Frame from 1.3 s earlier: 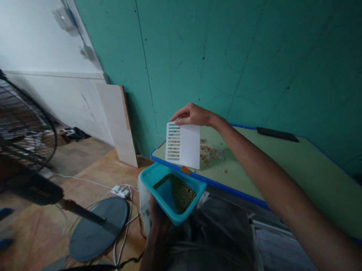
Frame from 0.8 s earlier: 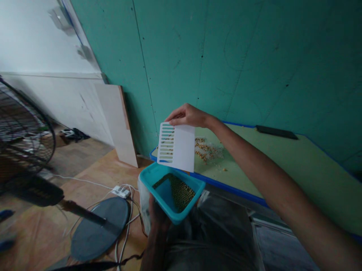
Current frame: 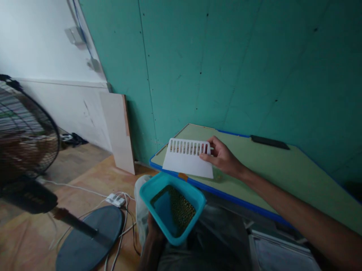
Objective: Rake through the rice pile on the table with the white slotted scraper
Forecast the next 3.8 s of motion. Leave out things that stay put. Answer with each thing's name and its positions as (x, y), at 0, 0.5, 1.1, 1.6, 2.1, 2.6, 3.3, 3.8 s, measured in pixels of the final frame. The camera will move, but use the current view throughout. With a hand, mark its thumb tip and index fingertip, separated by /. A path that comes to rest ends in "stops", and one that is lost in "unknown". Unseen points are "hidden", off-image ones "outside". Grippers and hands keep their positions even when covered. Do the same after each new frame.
white slotted scraper: (188, 157) (191, 152) (203, 168) (200, 152) (220, 139) (209, 147) (208, 148) (206, 151)
teal plastic tub of green beans: (173, 201) (165, 199) (170, 201) stops
pile of rice and mixed grains: (201, 158) (201, 158) (201, 158) (201, 158) (201, 158) (201, 158) (191, 157) (189, 160)
right hand: (199, 156)/(206, 149) (199, 153)/(208, 147) (218, 165)/(224, 157) (216, 152)/(223, 146) (230, 140)/(238, 136) (221, 146)/(227, 142) (219, 148)/(226, 143) (218, 150)/(223, 145)

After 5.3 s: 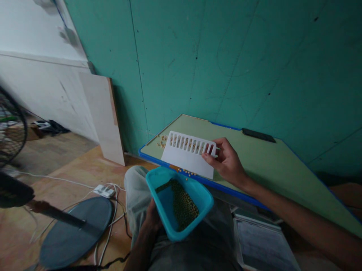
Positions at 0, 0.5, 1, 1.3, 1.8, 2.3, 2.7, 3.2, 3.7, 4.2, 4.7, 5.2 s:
white slotted scraper: (189, 154) (204, 137) (238, 127) (263, 121) (255, 128) (250, 128) (250, 128) (244, 128) (241, 128) (218, 122) (208, 117) (208, 117)
right hand: (203, 155)/(209, 148) (218, 136)/(225, 131) (247, 129)/(256, 126) (268, 126)/(279, 122) (260, 129)/(264, 126) (254, 129)/(255, 127) (254, 130)/(255, 127) (250, 130)/(254, 129) (246, 134)/(245, 131) (224, 128)/(224, 128) (212, 121)/(212, 121) (212, 122)/(212, 121)

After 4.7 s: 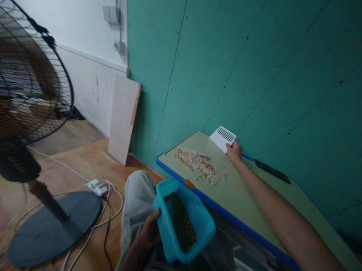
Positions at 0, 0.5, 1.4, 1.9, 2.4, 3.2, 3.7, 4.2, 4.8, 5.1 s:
white slotted scraper: (223, 139) (223, 139) (213, 134) (207, 135) (213, 134) (214, 145) (214, 148) (211, 148) (205, 146) (204, 146)
teal plastic tub of green beans: (184, 221) (183, 219) (185, 220) (185, 221) (184, 220) (181, 216) (178, 213) stops
left hand: (162, 210)/(174, 201) (162, 210)/(176, 201) (161, 210)/(177, 202) (163, 211)/(177, 201) (162, 211)/(176, 200) (161, 208)/(172, 201) (158, 208)/(163, 208) (156, 209)/(162, 207) (156, 209)/(163, 207) (157, 208)/(165, 205)
right hand: (226, 144)/(226, 145) (227, 145)/(226, 144) (217, 137)/(219, 136) (212, 139)/(213, 139) (217, 140)/(220, 141) (223, 149)/(225, 149) (221, 155)/(223, 154) (219, 156)/(221, 153) (213, 156)/(215, 152) (213, 156)/(215, 153)

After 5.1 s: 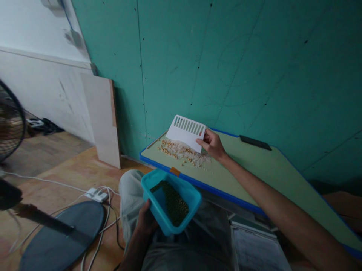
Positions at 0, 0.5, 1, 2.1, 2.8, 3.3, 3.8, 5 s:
white slotted scraper: (186, 133) (183, 133) (215, 123) (213, 127) (193, 122) (186, 121) (186, 123) (174, 126)
teal plastic tub of green beans: (171, 201) (171, 201) (172, 201) (174, 201) (175, 201) (165, 207) hidden (145, 189)
pile of rice and mixed grains: (183, 152) (182, 154) (178, 157) stops
left hand: (152, 201)/(159, 196) (152, 200)/(158, 196) (153, 200)/(159, 197) (153, 200)/(160, 197) (155, 199)/(163, 196) (140, 207)/(147, 203) unknown
right hand: (196, 141)/(198, 137) (193, 141)/(197, 136) (221, 131)/(222, 130) (220, 132)/(219, 135) (200, 128)/(199, 131) (194, 126)/(193, 130) (196, 129)/(195, 132) (191, 129)/(188, 127)

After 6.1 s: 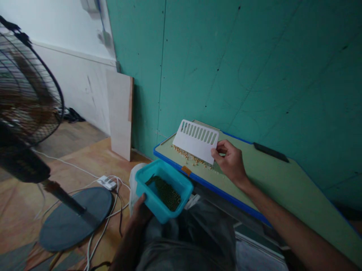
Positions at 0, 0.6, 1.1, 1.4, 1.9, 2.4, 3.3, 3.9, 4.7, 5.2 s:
right hand: (211, 149)/(214, 150) (213, 149)/(216, 149) (214, 149)/(216, 149) (215, 149)/(217, 149) (215, 149)/(217, 149) (215, 150)/(217, 150) (213, 151)/(215, 151) (211, 150)/(213, 150) (214, 149)/(215, 149) (220, 145)/(221, 145)

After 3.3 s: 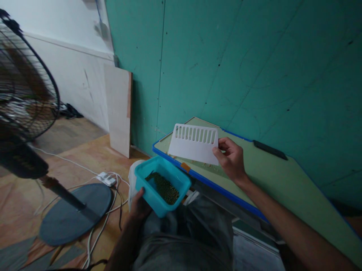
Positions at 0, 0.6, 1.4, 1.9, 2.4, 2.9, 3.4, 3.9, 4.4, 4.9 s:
white slotted scraper: (194, 144) (192, 141) (195, 143) (201, 142) (200, 143) (200, 143) (201, 140) (198, 140) (196, 142) (195, 143)
right hand: (212, 149)/(214, 148) (210, 147)/(212, 148) (213, 146)/(215, 147) (219, 143)/(220, 143) (219, 143)/(219, 143) (219, 144)/(219, 143) (219, 142)/(220, 142) (216, 142)/(217, 143) (214, 144)/(216, 145) (214, 144)/(215, 145)

